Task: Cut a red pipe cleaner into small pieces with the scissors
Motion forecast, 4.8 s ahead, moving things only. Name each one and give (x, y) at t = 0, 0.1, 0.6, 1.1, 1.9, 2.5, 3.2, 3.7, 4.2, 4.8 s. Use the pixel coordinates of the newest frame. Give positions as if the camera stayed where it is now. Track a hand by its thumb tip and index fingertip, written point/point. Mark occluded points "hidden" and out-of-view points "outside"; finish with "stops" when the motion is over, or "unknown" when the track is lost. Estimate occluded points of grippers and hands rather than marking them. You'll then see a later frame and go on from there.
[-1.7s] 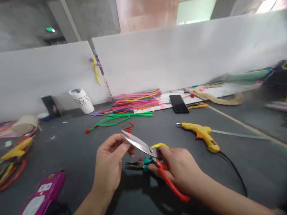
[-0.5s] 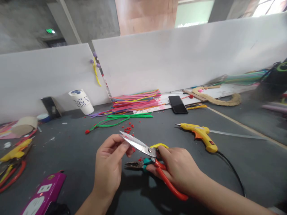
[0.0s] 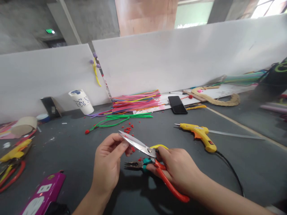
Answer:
scissors with red and yellow handles: (151, 152) (151, 152) (159, 138) (157, 138) (161, 133) (155, 139) (154, 149) (155, 141) (153, 142) (156, 143)
small red pipe cleaner piece: (126, 136) (126, 136) (146, 150) (152, 157) (149, 153) (151, 158) (131, 141) (150, 159) (143, 151) (135, 141)
left hand: (128, 140)/(128, 141) (128, 141)/(127, 141) (148, 152)/(146, 155) (150, 153)/(152, 160) (151, 155)/(148, 158) (152, 158)/(150, 160) (131, 143)/(129, 142) (151, 160)/(150, 161) (150, 161)/(152, 160) (136, 143)/(136, 143)
right hand: (148, 163)/(160, 163) (148, 164)/(161, 164) (155, 152)/(156, 154) (155, 156)/(155, 157) (154, 145)/(154, 148) (155, 157)/(155, 157) (149, 165)/(162, 160) (155, 158)/(156, 159) (156, 159)/(157, 159) (152, 157)/(158, 154)

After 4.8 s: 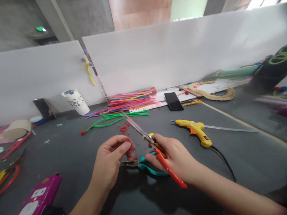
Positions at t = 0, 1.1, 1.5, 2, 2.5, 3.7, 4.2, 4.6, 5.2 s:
scissors with red and yellow handles: (151, 142) (149, 149) (149, 149) (148, 149) (148, 149) (152, 137) (149, 140) (151, 136) (149, 138)
small red pipe cleaner piece: (129, 140) (120, 138) (119, 138) (118, 137) (119, 136) (146, 158) stops
left hand: (130, 142)/(129, 143) (123, 142)/(123, 141) (123, 141)/(123, 141) (123, 141)/(123, 140) (123, 141)/(122, 140) (147, 164)/(145, 166) (147, 161)/(146, 160) (146, 157)/(144, 159) (146, 154)/(148, 160)
right hand: (146, 155)/(153, 152) (149, 158)/(157, 156) (147, 158)/(157, 157) (147, 159)/(157, 158) (148, 157)/(158, 156) (152, 155)/(152, 155) (152, 159)/(154, 158) (149, 153)/(151, 153) (151, 157)/(151, 156)

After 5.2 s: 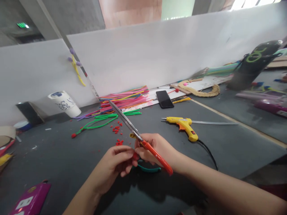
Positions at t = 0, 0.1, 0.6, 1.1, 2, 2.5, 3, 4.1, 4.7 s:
scissors with red and yellow handles: (139, 137) (139, 137) (140, 134) (140, 134) (143, 124) (142, 125) (143, 124) (138, 138) (138, 141)
small red pipe cleaner piece: (135, 155) (135, 155) (135, 151) (135, 153) (115, 129) hidden hidden hidden hidden
small red pipe cleaner piece: hidden hidden hidden hidden hidden hidden (118, 138) (134, 151) (134, 152)
left hand: (135, 152)/(138, 159) (135, 151)/(139, 163) (135, 154)/(135, 156) (133, 155)/(134, 155) (115, 128)/(113, 127) (120, 134)/(122, 135) (116, 136)/(119, 138) (136, 153)/(130, 151) (136, 156)/(137, 155)
right hand: (141, 155)/(140, 154) (141, 156)/(140, 155) (138, 150)/(139, 151) (142, 152)/(140, 152) (144, 137)/(148, 139) (143, 136)/(146, 139) (143, 137)/(145, 139) (139, 153)/(139, 154) (141, 155)/(143, 155)

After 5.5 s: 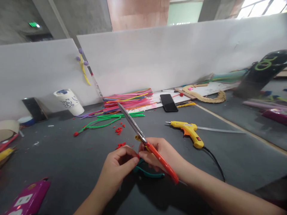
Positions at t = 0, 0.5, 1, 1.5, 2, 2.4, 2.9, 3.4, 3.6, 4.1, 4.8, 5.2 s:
scissors with red and yellow handles: (143, 139) (141, 142) (141, 151) (141, 151) (142, 151) (141, 152) (143, 146) (142, 141) (141, 143) (139, 145) (143, 152) (144, 153)
small red pipe cleaner piece: (138, 156) (127, 151) (114, 145) (112, 143) (110, 142) (111, 142) (120, 145) (141, 162) (141, 162) (130, 154) (115, 142) (115, 143)
left hand: (139, 159)/(137, 161) (138, 160)/(139, 161) (117, 146)/(115, 146) (115, 145)/(114, 146) (115, 146)/(115, 148) (114, 146)/(114, 147) (122, 148)/(122, 150) (143, 163)/(141, 166) (142, 164)/(141, 165) (140, 166)/(141, 164) (117, 146)/(115, 146) (117, 147)/(115, 145)
right hand: (142, 156)/(143, 157) (143, 158)/(146, 158) (146, 160)/(149, 157) (147, 161)/(151, 156) (147, 161)/(151, 157) (146, 162)/(152, 159) (145, 157)/(153, 161) (144, 161)/(145, 160) (147, 165)/(145, 162) (144, 164)/(145, 161) (142, 165)/(150, 158) (144, 165)/(152, 160)

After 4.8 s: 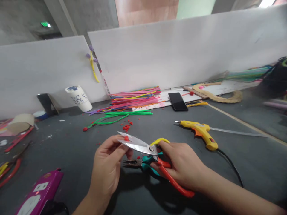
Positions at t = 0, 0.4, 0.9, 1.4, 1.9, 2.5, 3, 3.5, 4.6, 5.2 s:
scissors with red and yellow handles: (152, 150) (154, 151) (153, 151) (153, 150) (157, 137) (148, 146) (152, 143) (153, 149) (152, 151) (160, 139)
small red pipe cleaner piece: (126, 139) (127, 139) (127, 138) (126, 137) (146, 151) hidden hidden (127, 139) (124, 138) (145, 149)
left hand: (129, 142)/(127, 142) (129, 143)/(127, 141) (129, 143)/(128, 142) (129, 142)/(128, 140) (147, 154)/(147, 156) (148, 162)/(151, 163) (145, 158)/(147, 158) (130, 142)/(128, 145) (127, 143)/(128, 146) (146, 151)/(146, 152)
right hand: (152, 163)/(159, 157) (154, 163)/(162, 159) (153, 163)/(163, 160) (155, 162)/(165, 160) (154, 153)/(154, 153) (151, 161)/(157, 161) (151, 157)/(158, 159) (152, 162)/(161, 157) (151, 162)/(163, 159) (154, 153)/(158, 156)

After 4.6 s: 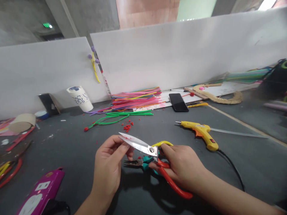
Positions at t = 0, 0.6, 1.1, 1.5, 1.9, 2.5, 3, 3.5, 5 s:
scissors with red and yellow handles: (153, 151) (161, 138) (154, 141) (151, 145) (152, 145) (152, 149) (153, 150) (153, 151) (154, 141)
small red pipe cleaner piece: (126, 138) (146, 149) (152, 159) (145, 154) (139, 148) (129, 140) (127, 140) (126, 139) (152, 159)
left hand: (129, 143)/(129, 145) (147, 151)/(147, 152) (153, 158)/(153, 159) (152, 163)/(153, 162) (151, 162)/(152, 161) (131, 142)/(131, 143) (129, 142)/(130, 142) (130, 143)/(130, 142) (154, 159)/(153, 160)
right hand: (152, 162)/(163, 159) (155, 153)/(159, 156) (159, 161)/(159, 159) (153, 161)/(158, 161) (154, 159)/(158, 160) (153, 160)/(160, 156) (152, 162)/(161, 158) (153, 162)/(162, 159) (160, 161)/(157, 159)

